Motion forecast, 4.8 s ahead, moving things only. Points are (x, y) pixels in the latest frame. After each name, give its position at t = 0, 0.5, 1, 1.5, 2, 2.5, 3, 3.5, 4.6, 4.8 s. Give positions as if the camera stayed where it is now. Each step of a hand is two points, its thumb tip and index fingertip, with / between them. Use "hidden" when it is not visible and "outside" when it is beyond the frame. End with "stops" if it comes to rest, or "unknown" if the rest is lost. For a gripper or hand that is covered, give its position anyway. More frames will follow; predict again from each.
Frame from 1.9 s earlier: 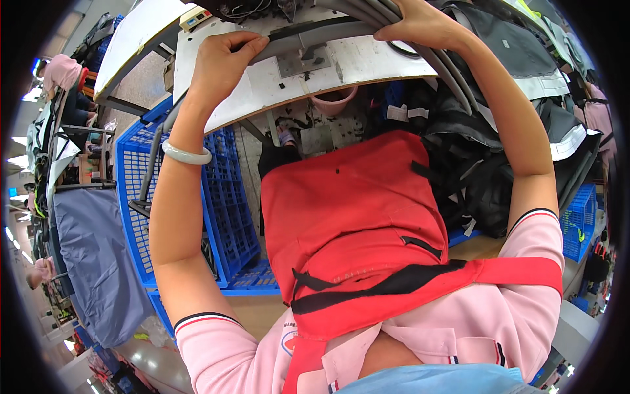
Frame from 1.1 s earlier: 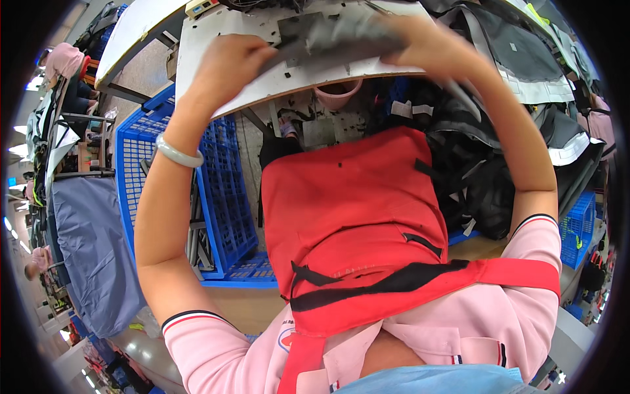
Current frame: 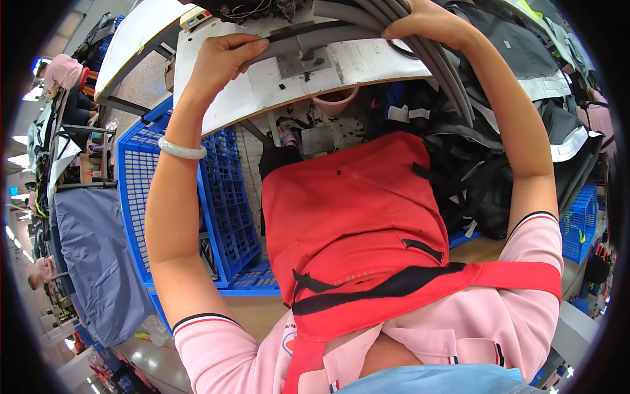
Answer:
long gray and black piping strip: (295, 41) (281, 28) (218, 73) (252, 68) (357, 225) (359, 194) (299, 43) (294, 31) (297, 55) (303, 40)
bundle of gray piping pieces: (413, 34) (418, 33) (536, 181) hidden hidden hidden hidden hidden hidden hidden
left hand: (265, 43)/(264, 43) (258, 31)/(260, 32) (211, 76)/(207, 76) (249, 73)/(246, 73) (334, 233)/(337, 229) (350, 198)/(350, 201) (272, 48)/(267, 51) (269, 37)/(266, 42) (283, 59)/(283, 69) (287, 39)/(285, 43)
right hand: (388, 35)/(386, 23) (382, 20)/(378, 10) (524, 187)/(526, 141) (500, 220)/(499, 202) (401, 201)/(383, 197) (387, 194)/(368, 175) (347, 43)/(344, 25) (339, 31)/(333, 9) (364, 47)/(350, 28) (366, 37)/(358, 17)

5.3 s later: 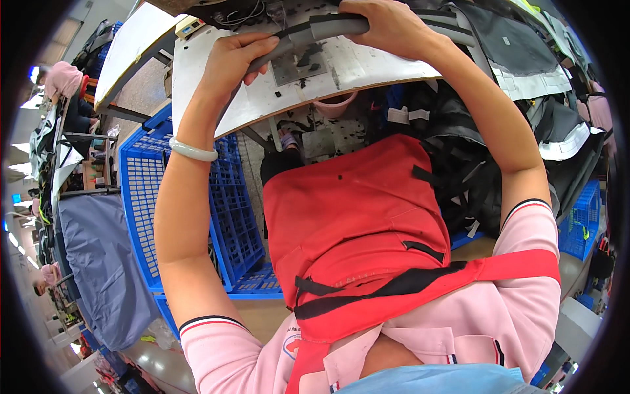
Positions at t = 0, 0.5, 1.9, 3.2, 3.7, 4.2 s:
long gray and black piping strip: (293, 37) (293, 106) (258, 38) (272, 45) (250, 86) (303, 104)
bundle of gray piping pieces: (364, 23) (350, 102) (364, 12) (377, 22) (370, 54) (394, 56)
left hand: (276, 39)/(276, 40) (333, 65)/(325, 60) (257, 30)/(263, 28) (251, 50)/(252, 50) (264, 61)/(261, 60) (281, 114)/(280, 119)
right hand: (353, 34)/(348, 13) (291, 147)/(281, 142) (359, 21)/outside (376, 43)/(374, 11) (372, 70)/(357, 46) (393, 75)/(381, 42)

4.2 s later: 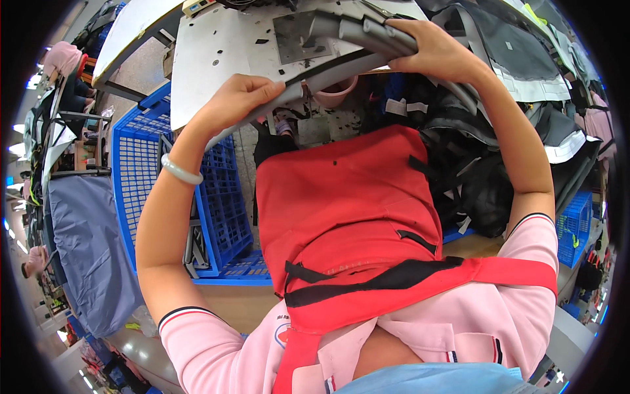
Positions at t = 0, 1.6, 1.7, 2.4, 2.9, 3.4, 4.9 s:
long gray and black piping strip: (305, 82) (217, 70) (225, 58) (237, 61) (270, 77) (290, 93) (338, 124)
bundle of gray piping pieces: (399, 43) (547, 205) (554, 270) hidden hidden hidden hidden
black-handled scissors: (411, 37) (411, 37) (411, 37) (398, 24) (349, 99) (331, 117) (402, 26)
left hand: (282, 90)/(281, 97) (219, 61)/(215, 62) (222, 57)/(216, 54) (241, 56)/(236, 60) (262, 74)/(263, 74) (284, 90)/(283, 88) (322, 127)/(321, 139)
right hand: (396, 61)/(387, 30) (537, 171)/(547, 138) (542, 276)/(561, 237) (407, 32)/(403, 23) (345, 120)/(345, 101) (326, 140)/(330, 129) (363, 127)/(361, 99)

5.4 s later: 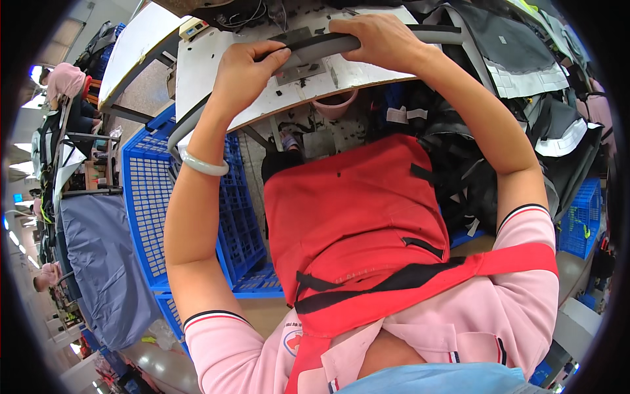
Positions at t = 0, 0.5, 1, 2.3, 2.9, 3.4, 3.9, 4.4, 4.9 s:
long gray and black piping strip: (305, 49) (299, 34) (299, 100) (277, 36) (266, 94) (291, 80) (286, 45) (278, 35) (273, 113)
bundle of gray piping pieces: hidden hidden (337, 99) (357, 14) (344, 79) (374, 50) (369, 21) (363, 14) (355, 99)
left hand: (288, 52)/(284, 52) (279, 36)/(277, 36) (328, 62)/(320, 57) (260, 36)/(261, 41) (282, 69)/(277, 68) (269, 87)/(271, 94) (264, 48)/(264, 48) (258, 38)/(262, 39) (303, 72)/(299, 70)
right hand: (350, 51)/(338, 29) (340, 37)/(334, 18) (294, 142)/(288, 136) (348, 27)/outside (327, 103)/(310, 94) (369, 73)/(372, 42) (363, 43)/(365, 7) (356, 28)/outside (312, 141)/(298, 131)

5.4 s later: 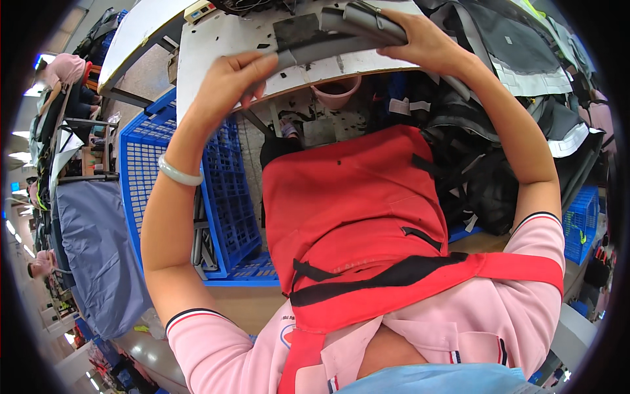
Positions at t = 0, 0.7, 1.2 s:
long gray and black piping strip: (300, 54) (298, 21) (280, 113)
bundle of gray piping pieces: (389, 30) (394, 7) (359, 87)
left hand: (275, 61)/(278, 70) (277, 22)/(279, 27) (325, 56)/(320, 59)
right hand: (384, 46)/(379, 18) (384, 24)/outside (318, 120)/(303, 116)

